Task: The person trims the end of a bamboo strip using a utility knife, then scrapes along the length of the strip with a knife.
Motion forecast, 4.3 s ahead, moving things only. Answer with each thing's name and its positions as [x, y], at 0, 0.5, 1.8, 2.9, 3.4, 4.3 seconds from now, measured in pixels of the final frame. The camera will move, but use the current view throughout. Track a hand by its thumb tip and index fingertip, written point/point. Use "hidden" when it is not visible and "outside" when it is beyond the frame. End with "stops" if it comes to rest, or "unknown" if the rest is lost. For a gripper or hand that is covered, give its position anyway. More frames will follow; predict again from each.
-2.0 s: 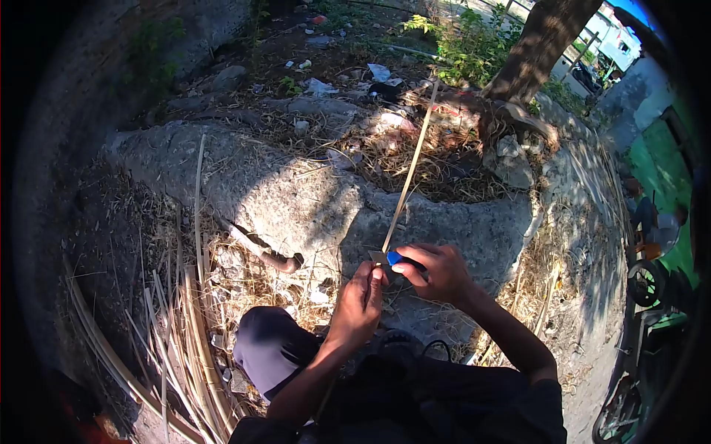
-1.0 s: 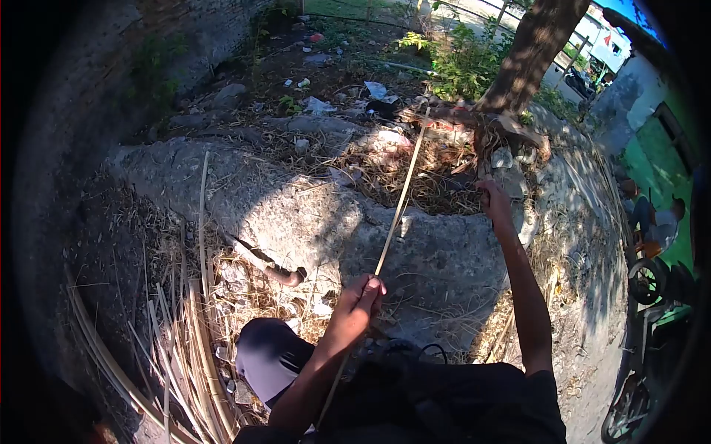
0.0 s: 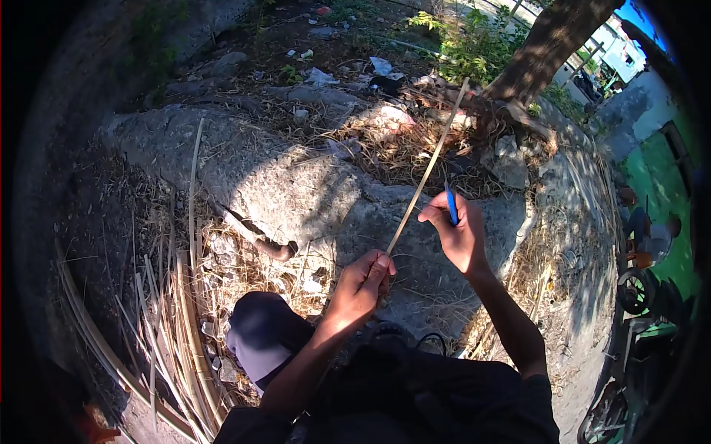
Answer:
long thin bamboo strip: [391, 248] [363, 233] [378, 228] [380, 240] [386, 234] [358, 231]
blue utility knife: [451, 203] [479, 191] [395, 240] [404, 232] [404, 240] [383, 212]
left hand: [385, 257]/[392, 272] [355, 243]/[374, 260] [370, 251]/[376, 259] [377, 251]/[376, 266] [381, 254]/[380, 266] [356, 248]/[354, 251]
right hand: [426, 207]/[427, 212] [455, 192]/[458, 177] [391, 249]/[394, 231] [401, 240]/[406, 228] [400, 249]/[402, 236] [380, 220]/[383, 206]

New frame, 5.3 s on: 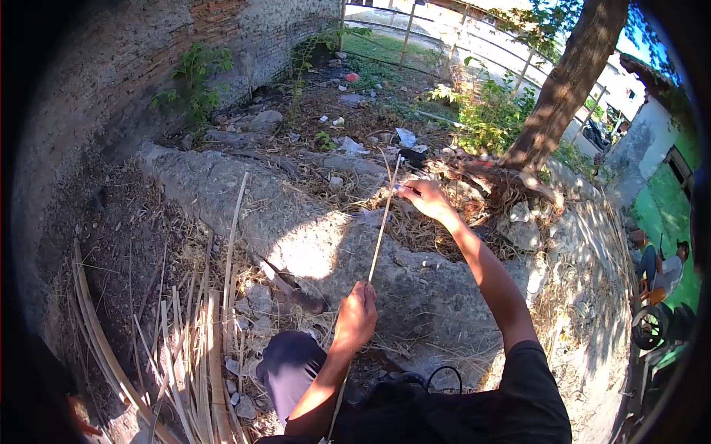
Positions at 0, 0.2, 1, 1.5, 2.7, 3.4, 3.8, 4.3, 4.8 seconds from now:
long thin bamboo strip: [371, 274] [384, 279] [366, 286] [322, 267] [325, 260] [239, 257] [255, 282] [272, 306] [276, 298]
blue utility knife: [403, 189] [423, 195] [432, 275] [442, 304] stops
long knife with wooden handle: [289, 285] [289, 285] [289, 285] [289, 285] [310, 285] [451, 281] [376, 239] [360, 256] [366, 255]
left hand: [369, 285]/[370, 292] [380, 293]/[383, 303] [370, 292]/[372, 301] [323, 275]/[333, 281] [318, 266]/[316, 275] [316, 260]/[314, 254] [340, 267]/[337, 269] [351, 275]/[349, 280] [342, 272]/[341, 274]
right hand: [400, 189]/[401, 191] [423, 195]/[417, 199] [424, 276]/[419, 278] [377, 299]/[375, 291] [320, 294]/[331, 286] [447, 296]/[455, 296] [402, 291]/[408, 283] [383, 289]/[389, 281] [383, 286]/[389, 281]

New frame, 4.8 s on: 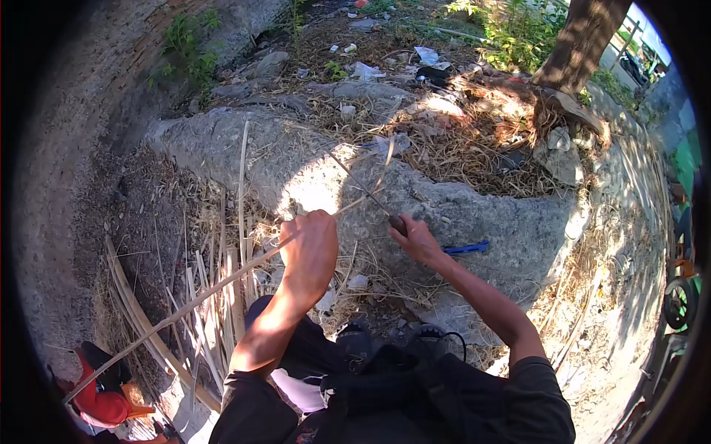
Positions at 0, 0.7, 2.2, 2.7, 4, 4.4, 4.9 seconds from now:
long thin bamboo strip: [244, 269] [237, 266] [239, 278] [228, 270] [252, 80] [297, 53] [313, 64]
long knife with wooden handle: [369, 195] [370, 199] [344, 187] [339, 190] [403, 160] [390, 110] [409, 132]
left hand: [320, 228]/[320, 231] [315, 228]/[314, 230] [314, 235]/[314, 238] [306, 226]/[305, 231] [347, 148]/[342, 144] [370, 153]/[370, 152] [387, 165]/[378, 142]
right hand: [391, 231]/[399, 224] [397, 240]/[405, 234] [363, 233]/[371, 227] [363, 237]/[373, 229] [383, 210]/[391, 213] [373, 174]/[388, 169] [380, 180]/[390, 176]

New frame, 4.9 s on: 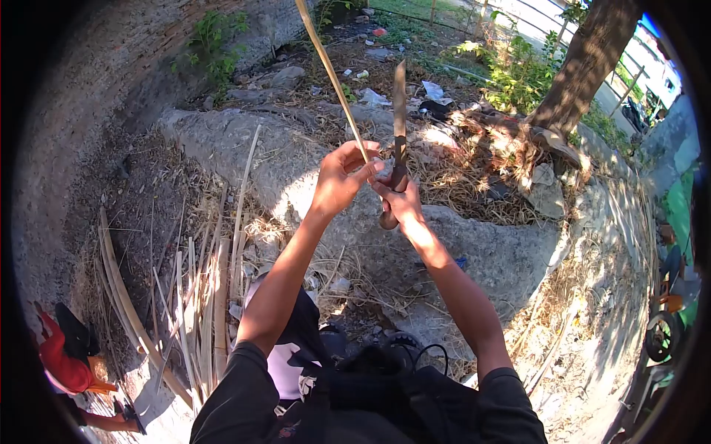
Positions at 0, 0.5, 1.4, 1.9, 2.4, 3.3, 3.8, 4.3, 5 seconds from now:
long thin bamboo strip: [334, 80] [351, 93] [356, 98] [361, 102] [355, 100] [357, 99] [347, 106] [341, 111] [327, 104]
long knife with wooden handle: [400, 139] [392, 198] [382, 182] [384, 192] [382, 188] [383, 190] [380, 193] [381, 197] [375, 197]
left hand: [381, 164]/[376, 148] [380, 149]/[379, 143] [381, 150]/[381, 147] [382, 153]/[382, 150] [379, 150]/[378, 148] [380, 152]/[380, 151] [372, 147]/[371, 147] [366, 141]/[365, 142] [357, 139]/[356, 138]
right hand: [373, 183]/[382, 181] [392, 235]/[397, 238] [381, 222]/[390, 226] [383, 226]/[391, 229] [382, 222]/[389, 221] [381, 220]/[389, 219] [380, 230]/[387, 232] stops

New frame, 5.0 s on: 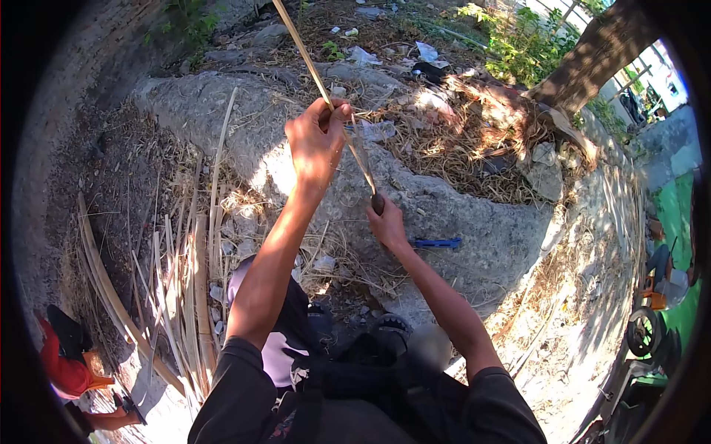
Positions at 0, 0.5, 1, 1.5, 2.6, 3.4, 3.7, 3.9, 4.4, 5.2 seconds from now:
long thin bamboo strip: [309, 62] [302, 63] [308, 76] [311, 72] [316, 79] [322, 77] [321, 76] [319, 77] [315, 75] [313, 77]
long knife with wooden handle: [364, 170] [370, 184] [372, 190] [375, 198] [380, 207] [377, 194] [379, 195] [378, 199] [383, 215] [383, 211]
right hand: [368, 206]/[376, 206] [373, 222]/[382, 221] [377, 236]/[385, 237] [381, 242]/[389, 244] [386, 257]/[395, 252] [378, 230]/[385, 232] [380, 228]/[386, 238] [381, 233]/[386, 245] [386, 251]/[392, 261] [388, 248]/[394, 257]

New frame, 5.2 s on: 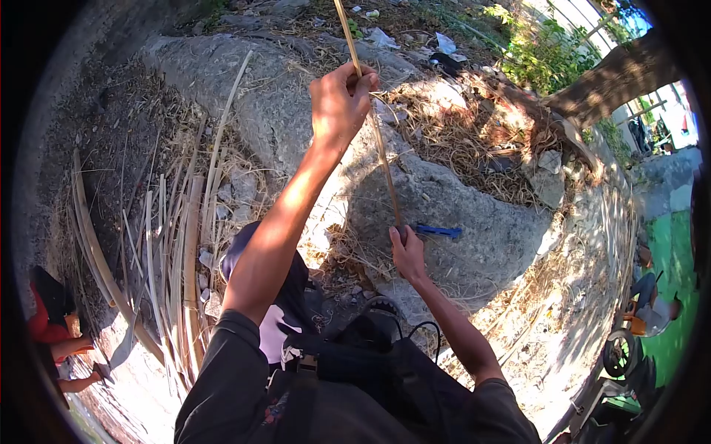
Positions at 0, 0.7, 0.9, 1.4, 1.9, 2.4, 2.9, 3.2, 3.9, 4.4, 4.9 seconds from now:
long thin bamboo strip: [350, 42] [340, 38] [339, 31] [357, 27] [385, 33] [373, 33] [344, 26] [350, 27] [377, 29] [364, 33] [389, 37]
long knife with wooden handle: [391, 191] [394, 208] [394, 202] [391, 147] [386, 154] [386, 155] [379, 143] [380, 147] [386, 156] [382, 147] [389, 159]
left hand: [372, 78]/[373, 73] [367, 73]/[366, 73] [372, 73]/[365, 72] [390, 88]/[381, 88] [389, 108]/[392, 105] [385, 102]/[385, 99] [367, 92]/[367, 90] [371, 96]/[371, 92] [385, 97]/[383, 94] [380, 97]/[380, 94] [389, 98]/[391, 96]
right hand: [393, 229]/[396, 239] [392, 244]/[394, 254] [396, 240]/[397, 249] [381, 194]/[385, 198] [379, 195]/[383, 206] [381, 196]/[382, 205] [373, 186]/[376, 195] [377, 189]/[381, 198] [384, 197]/[387, 207] [379, 183]/[383, 192] [384, 189]/[388, 199]

